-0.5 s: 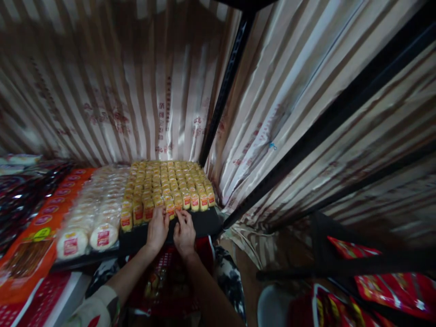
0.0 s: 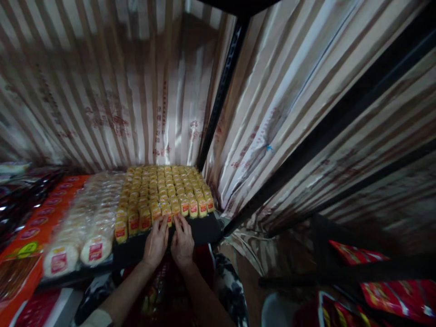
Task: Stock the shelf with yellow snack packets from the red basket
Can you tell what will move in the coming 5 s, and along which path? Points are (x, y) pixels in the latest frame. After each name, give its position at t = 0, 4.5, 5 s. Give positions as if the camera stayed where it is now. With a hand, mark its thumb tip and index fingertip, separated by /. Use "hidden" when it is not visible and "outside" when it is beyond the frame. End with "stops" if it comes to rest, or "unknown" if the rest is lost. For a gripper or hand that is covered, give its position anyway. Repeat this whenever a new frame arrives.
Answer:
yellow snack packet: hidden (166, 316) (155, 284)
left hand: (166, 227)/(169, 216) (159, 321)/(158, 300) (150, 297)/(148, 288)
right hand: (178, 234)/(175, 216) (177, 313)/(182, 298) (162, 290)/(166, 273)

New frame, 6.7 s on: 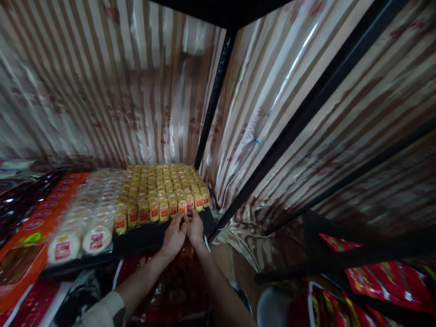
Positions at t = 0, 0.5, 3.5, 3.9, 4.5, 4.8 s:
yellow snack packet: hidden hidden (154, 276) (153, 272) (162, 258) (160, 246)
left hand: (183, 225)/(186, 214) (182, 227)/(186, 216) (150, 264)/(151, 270) (146, 264)/(147, 261) (157, 272)/(154, 266) (148, 265)/(145, 260)
right hand: (185, 215)/(185, 211) (188, 216)/(185, 213) (160, 273)/(158, 269) unknown

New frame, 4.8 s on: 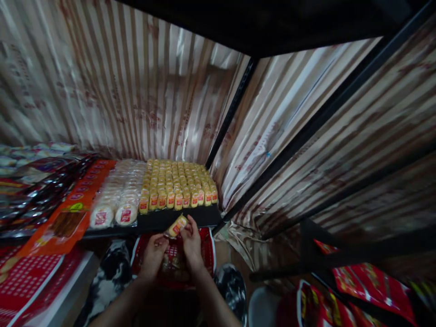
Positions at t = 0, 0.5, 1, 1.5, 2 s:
yellow snack packet: (177, 226) (171, 209) stops
left hand: (168, 239)/(164, 236) (166, 223)/(170, 216) (166, 221)/(170, 210) (168, 223)/(173, 210) (171, 218)/(173, 208)
right hand: (181, 227)/(187, 217) (174, 209)/(174, 202) (178, 210)/(175, 202) (183, 212)/(179, 200) (181, 213)/(179, 200)

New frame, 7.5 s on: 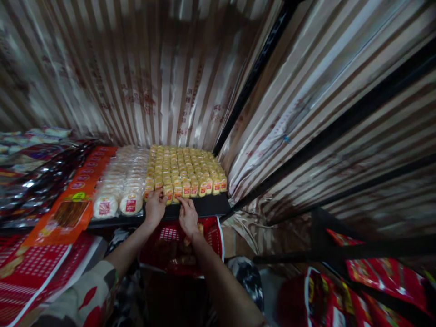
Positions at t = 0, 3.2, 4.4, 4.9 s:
yellow snack packet: hidden (171, 242) (157, 231) (152, 228)
left hand: (165, 196)/(163, 190) (170, 234)/(171, 231) (153, 234)/(156, 220) (143, 227)/(146, 221)

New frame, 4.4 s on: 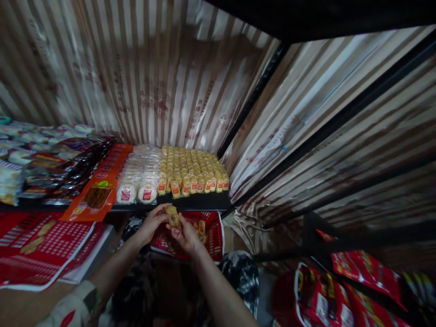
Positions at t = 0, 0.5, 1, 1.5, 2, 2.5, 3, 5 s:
yellow snack packet: (172, 216) (169, 212) (167, 205) (165, 194) stops
left hand: (171, 216)/(172, 207) (163, 210)/(164, 207) (165, 198)/(162, 195) (164, 204)/(166, 194) (162, 202)/(166, 195) (164, 207)/(166, 197) (164, 209)/(167, 197) unknown
right hand: (178, 213)/(173, 217) (175, 212)/(180, 207) (170, 209)/(173, 206) (167, 200)/(169, 197) (165, 197)/(166, 195) (175, 198)/(174, 191) (173, 199)/(171, 189) unknown

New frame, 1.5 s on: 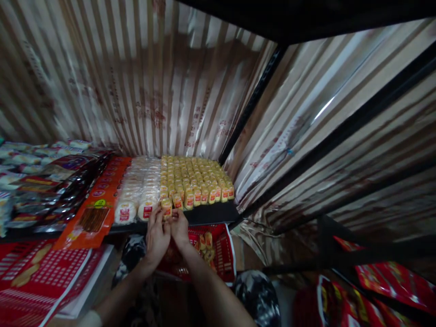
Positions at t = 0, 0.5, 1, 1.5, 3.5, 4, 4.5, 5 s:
right hand: (169, 217)/(170, 213) (167, 213)/(167, 211) (178, 213)/(176, 205) (176, 215)/(172, 204) unknown

